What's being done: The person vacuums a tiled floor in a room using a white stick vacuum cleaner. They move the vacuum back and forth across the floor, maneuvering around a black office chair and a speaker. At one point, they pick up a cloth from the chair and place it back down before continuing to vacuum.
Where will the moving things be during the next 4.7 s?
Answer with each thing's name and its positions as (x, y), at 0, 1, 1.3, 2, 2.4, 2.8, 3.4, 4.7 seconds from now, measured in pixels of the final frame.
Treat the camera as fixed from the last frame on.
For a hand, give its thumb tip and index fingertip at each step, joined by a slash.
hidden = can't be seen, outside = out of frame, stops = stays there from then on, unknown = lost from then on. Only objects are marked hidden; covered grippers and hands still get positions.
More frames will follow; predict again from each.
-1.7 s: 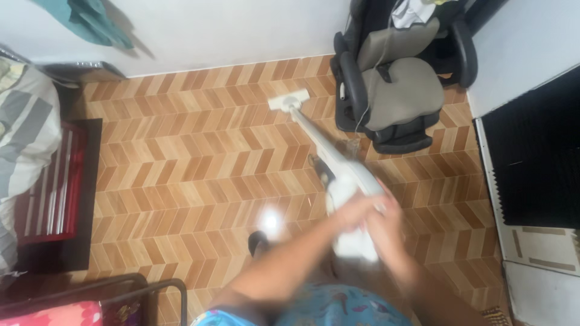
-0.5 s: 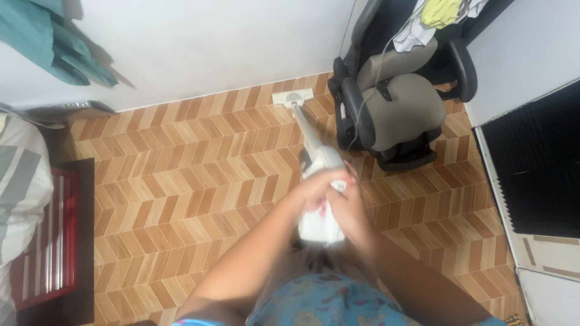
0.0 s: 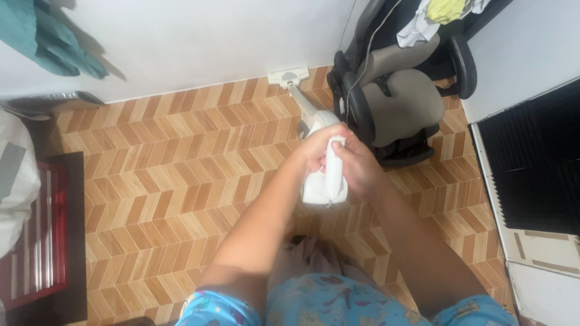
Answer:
white stick vacuum cleaner: (318, 124) (351, 205) (363, 218) (343, 187) (333, 183) (323, 130) (320, 112) (323, 129)
left hand: (345, 130)/(347, 142) (378, 199)/(378, 210) (395, 214)/(394, 227) (369, 194)/(371, 196) (357, 204)/(358, 200) (343, 138)/(350, 143) (346, 109)/(351, 117) (344, 128)/(345, 136)
right hand: (333, 146)/(327, 131) (383, 217)/(364, 206) (389, 238)/(374, 223) (362, 210)/(363, 188) (350, 216)/(361, 192) (333, 153)/(341, 130) (332, 128)/(331, 113) (328, 148)/(326, 134)

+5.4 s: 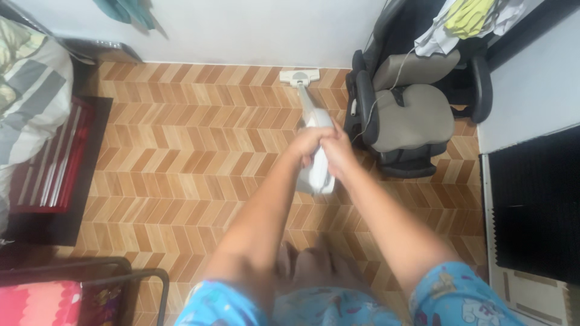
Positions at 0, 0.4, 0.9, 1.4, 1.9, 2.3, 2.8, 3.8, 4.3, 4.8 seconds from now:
white stick vacuum cleaner: (316, 120) (316, 174) (296, 123) (289, 150) (297, 182) (290, 138) (281, 130) (237, 64) (226, 48) (234, 42)
left hand: (333, 134)/(330, 134) (345, 202)/(348, 196) (315, 141)/(316, 143) (310, 167)/(312, 169) (332, 207)/(332, 201) (314, 138)/(319, 141) (307, 138)/(312, 144) (259, 64)/(270, 70) (246, 43)/(253, 46) (251, 28)/(257, 35)
right hand: (322, 141)/(327, 112) (330, 208)/(331, 172) (304, 150)/(308, 119) (297, 174)/(300, 146) (318, 219)/(312, 176) (303, 163)/(297, 131) (307, 164)/(295, 131) (260, 83)/(239, 59) (254, 59)/(231, 41) (264, 44)/(242, 31)

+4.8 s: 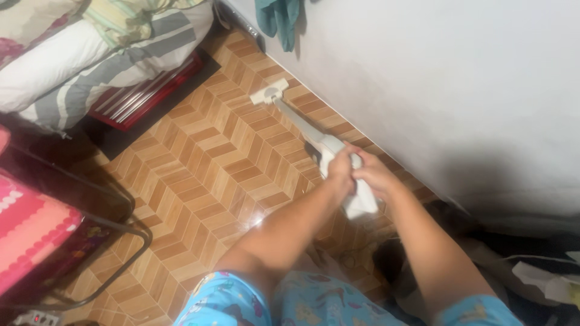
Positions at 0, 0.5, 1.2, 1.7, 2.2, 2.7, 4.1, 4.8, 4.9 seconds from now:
white stick vacuum cleaner: (330, 148) (338, 147) (331, 110) (376, 180) (361, 198) (400, 250) outside outside outside
left hand: (355, 148)/(355, 152) (361, 151)/(364, 154) (364, 103)/(365, 111) (414, 175)/(415, 185) (392, 192)/(393, 192) (439, 253)/(442, 253) outside outside outside
right hand: (353, 178)/(345, 144) (362, 181)/(351, 146) (353, 131)/(348, 110) (406, 204)/(395, 177) (389, 215)/(386, 192) (441, 303)/(422, 259) outside outside outside

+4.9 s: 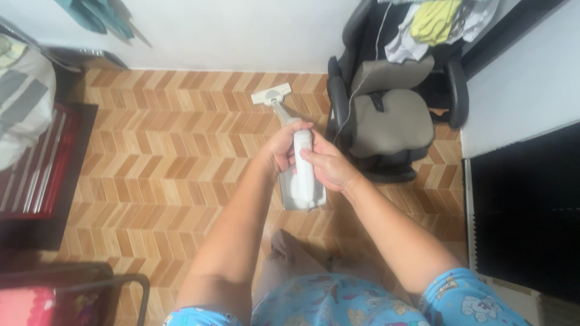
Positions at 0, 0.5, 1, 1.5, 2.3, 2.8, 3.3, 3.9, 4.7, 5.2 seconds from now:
white stick vacuum cleaner: (297, 134) (277, 93) (277, 64) (270, 29) (261, 32) (257, 40) (266, 56) (290, 55) (274, 68) (260, 75)
black and gray chair draped with clothes: (392, 105) (392, 105) (392, 105) (394, 96) (395, 109) (400, 129) (394, 129) (395, 142) (389, 183) (382, 224)
left hand: (308, 124)/(309, 133) (290, 93)/(299, 103) (296, 75)/(293, 80) (280, 39)/(279, 48) (261, 45)/(263, 55) (250, 40)/(250, 50) (268, 51)/(265, 59) (308, 60)/(299, 68) (287, 53)/(279, 59) (268, 85)/(264, 91)
right hand: (302, 152)/(294, 130) (283, 113)/(286, 92) (383, 24)/(375, 17) (389, 26)/(385, 19) (380, 34)/(379, 32) (398, 114)/(392, 107) (402, 142)/(421, 134) (424, 124)/(440, 107) (457, 197)/(472, 186) (487, 248)/(503, 243)

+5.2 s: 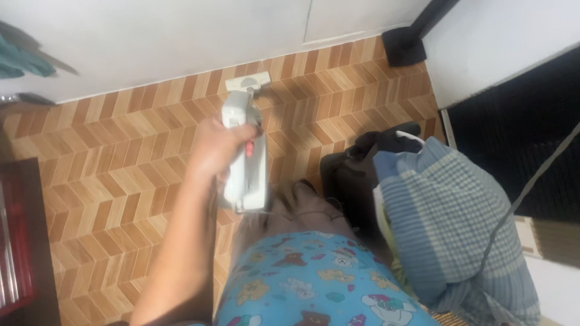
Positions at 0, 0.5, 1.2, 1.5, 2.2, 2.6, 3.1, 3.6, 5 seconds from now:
white stick vacuum cleaner: (243, 122) (238, 142) (157, 114) (87, 92) (154, 105) (143, 103) (166, 101) (220, 72) (259, 40)
black and gray chair draped with clothes: (390, 204) (369, 192) stops
gray power cord: (512, 208) (512, 208) (373, 217) (318, 131) (318, 40) stops
left hand: (254, 132)/(252, 138) (252, 155)/(249, 160) (166, 133)/(167, 129) (88, 108)/(100, 108) (149, 124)/(158, 125) (119, 119)/(148, 131) (149, 125)/(155, 124) (216, 83)/(219, 89) (257, 52)/(260, 66)
right hand: (501, 219)/(513, 207) (560, 249)/(546, 225) (278, 236)/(267, 233) (160, 81)/(185, 73) (139, 140)/(159, 128) (139, 133)/(145, 124) (161, 126)/(160, 123) (211, 86)/(215, 84) (263, 46)/(250, 48)

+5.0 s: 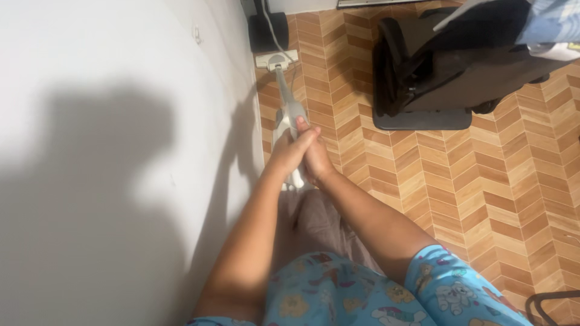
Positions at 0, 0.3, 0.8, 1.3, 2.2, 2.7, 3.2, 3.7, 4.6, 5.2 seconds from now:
white stick vacuum cleaner: (291, 118) (292, 143) (367, 228) (327, 150) (298, 105) (364, 252) (336, 195) (386, 242) (339, 138) (343, 115)
left hand: (316, 129)/(315, 131) (328, 157)/(323, 156) (437, 276)/(414, 246) (364, 155)/(346, 146) (336, 113)/(317, 114) (458, 324)/(441, 292) (386, 213)/(375, 215) (481, 306)/(476, 293) (371, 168)/(366, 165) (373, 135)/(370, 141)
right hand: (303, 118)/(288, 131) (314, 148)/(296, 157) (411, 239)/(374, 237) (348, 145)/(329, 155) (333, 135)/(317, 139) (432, 270)/(403, 272) (370, 194)/(356, 208) (459, 276)/(444, 285) (348, 154)/(344, 161) (353, 134)/(353, 138)

